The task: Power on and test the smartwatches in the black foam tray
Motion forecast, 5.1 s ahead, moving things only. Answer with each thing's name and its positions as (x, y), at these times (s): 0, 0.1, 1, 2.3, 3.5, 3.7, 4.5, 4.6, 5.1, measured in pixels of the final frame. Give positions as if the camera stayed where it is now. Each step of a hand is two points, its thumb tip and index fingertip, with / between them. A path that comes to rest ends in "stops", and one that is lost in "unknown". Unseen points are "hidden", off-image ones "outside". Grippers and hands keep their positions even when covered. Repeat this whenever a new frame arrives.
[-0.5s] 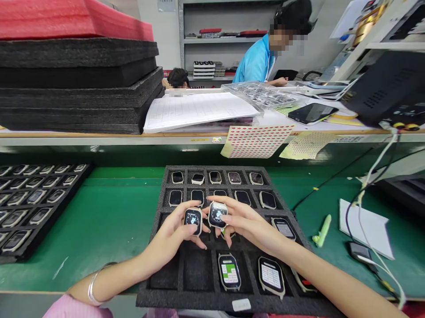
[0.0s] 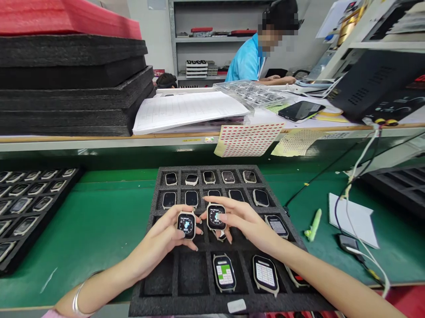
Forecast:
silver square smartwatch: (187, 225) (187, 224) (179, 253) (142, 246) (177, 221) (178, 224) (178, 233) (177, 231) (175, 230)
silver square smartwatch: (216, 216) (217, 217) (192, 228) hidden (193, 229) stops
silver square smartwatch: (164, 226) (164, 226) (164, 226) (163, 229) (199, 211) (202, 214) (204, 226) stops
left hand: (186, 230)/(195, 210) (186, 230)/(193, 209) (186, 254)/(191, 233) (148, 248)/(157, 219) (189, 224)/(188, 202) (189, 226)/(188, 205) (190, 234)/(189, 229) (188, 232)/(188, 225) (185, 231)/(185, 223)
right hand: (216, 214)/(203, 196) (216, 212)/(204, 195) (198, 238)/(182, 216) (165, 236)/(166, 231) (205, 210)/(192, 200) (207, 214)/(193, 201) (207, 229)/(192, 214) (208, 231)/(193, 214) (206, 232)/(194, 218)

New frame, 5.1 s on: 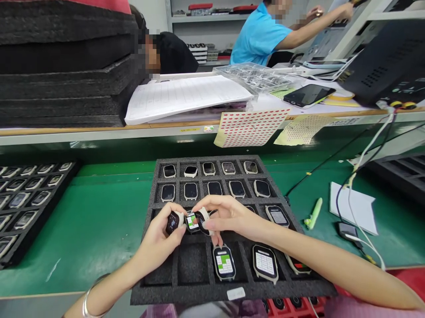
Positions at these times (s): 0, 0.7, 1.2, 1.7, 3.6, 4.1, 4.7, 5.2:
silver square smartwatch: (174, 222) (171, 223) (173, 213) (177, 215) (177, 207) (174, 211) (171, 216) (174, 220)
silver square smartwatch: (203, 221) (205, 219) (203, 212) (205, 215) hidden hidden (201, 217) (205, 219)
left hand: (185, 223)/(185, 215) (181, 222)/(180, 216) (178, 214)/(180, 197) (175, 215)/(184, 200) (186, 225)/(182, 200) unknown
right hand: (205, 224)/(193, 210) (204, 224)/(194, 210) (206, 214)/(192, 197) (205, 213)/(192, 200) unknown

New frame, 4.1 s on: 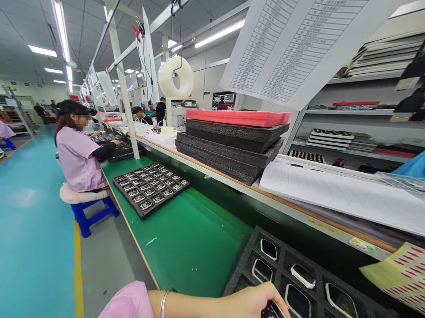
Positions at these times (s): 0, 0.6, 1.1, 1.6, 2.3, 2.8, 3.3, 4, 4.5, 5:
silver square smartwatch: outside outside outside outside outside outside outside (261, 304) (261, 307) (255, 306)

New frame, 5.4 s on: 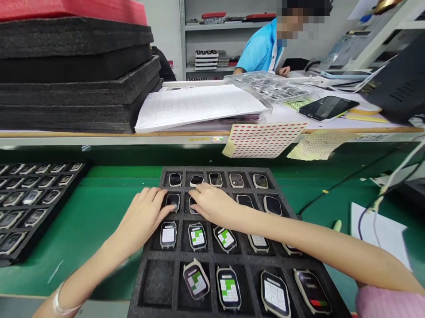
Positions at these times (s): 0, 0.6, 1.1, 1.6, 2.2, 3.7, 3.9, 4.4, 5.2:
silver square smartwatch: (172, 202) (183, 186) (190, 192) (188, 192) (189, 194) (188, 195) (188, 196) (187, 196) (193, 190)
silver square smartwatch: (195, 204) (214, 179) (216, 184) (212, 189) (212, 195) (213, 196) (213, 195) (214, 196) (215, 190)
left hand: (173, 210)/(172, 199) (185, 176)/(190, 179) (201, 192)/(200, 179) (199, 193)/(196, 175) (197, 198)/(199, 180) (196, 200)/(199, 184) (195, 201)/(200, 185) (195, 200)/(197, 184) (191, 193)/(197, 178)
right hand: (194, 206)/(194, 201) (209, 168)/(200, 170) (218, 181)/(204, 171) (216, 188)/(202, 176) (214, 194)/(200, 183) (214, 196)/(201, 181) (214, 197)/(201, 182) (215, 197)/(201, 183) (216, 192)/(206, 177)

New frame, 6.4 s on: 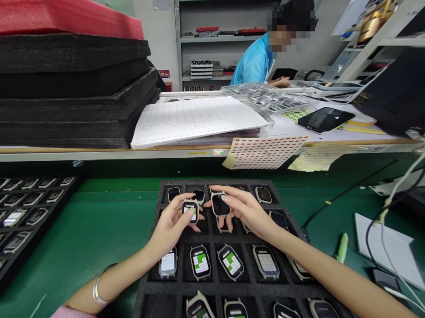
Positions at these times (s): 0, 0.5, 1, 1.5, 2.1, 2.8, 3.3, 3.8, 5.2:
silver square smartwatch: (190, 212) (166, 222) stops
silver square smartwatch: (220, 204) (209, 216) (211, 211) (217, 207) (215, 211) (210, 218) (211, 220) (212, 220) (210, 212)
silver square smartwatch: (174, 193) (174, 193) (175, 192) (192, 214) (187, 213) (189, 216) (188, 217) (188, 218) (188, 208)
left hand: (195, 207)/(196, 194) (176, 240)/(180, 209) (181, 192)/(178, 190) (197, 205)/(200, 195) (197, 217)/(194, 192) (198, 220)/(198, 199) (197, 220)/(197, 201) (197, 221)/(198, 202) (198, 217)/(191, 191)
right hand: (221, 197)/(210, 185) (211, 218)/(198, 201) (213, 213)/(201, 196) (219, 205)/(207, 189) (219, 212)/(205, 195) (211, 220)/(198, 204) (210, 221)/(197, 204) (210, 222)/(197, 205) (215, 212)/(203, 198)

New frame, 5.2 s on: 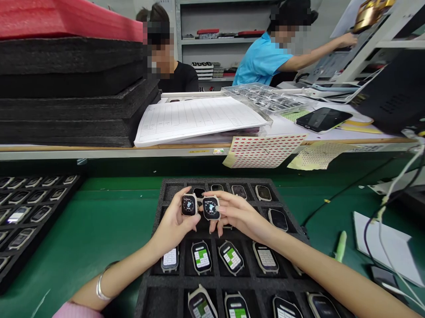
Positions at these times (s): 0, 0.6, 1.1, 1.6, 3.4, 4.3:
silver square smartwatch: (211, 208) (217, 209) (212, 207) (212, 213) (215, 219) (216, 216)
silver square smartwatch: (189, 205) (192, 208) (186, 209) (187, 211) (188, 215) (185, 213)
left hand: (199, 213)/(192, 188) (192, 209)/(195, 191) (197, 212)/(194, 197) (198, 215)/(197, 197) (195, 219)/(199, 202) (195, 215)/(196, 199)
right hand: (216, 208)/(205, 195) (219, 207)/(207, 191) (218, 208)/(206, 192) (215, 216)/(203, 200) (214, 224)/(203, 208) (214, 220)/(203, 205)

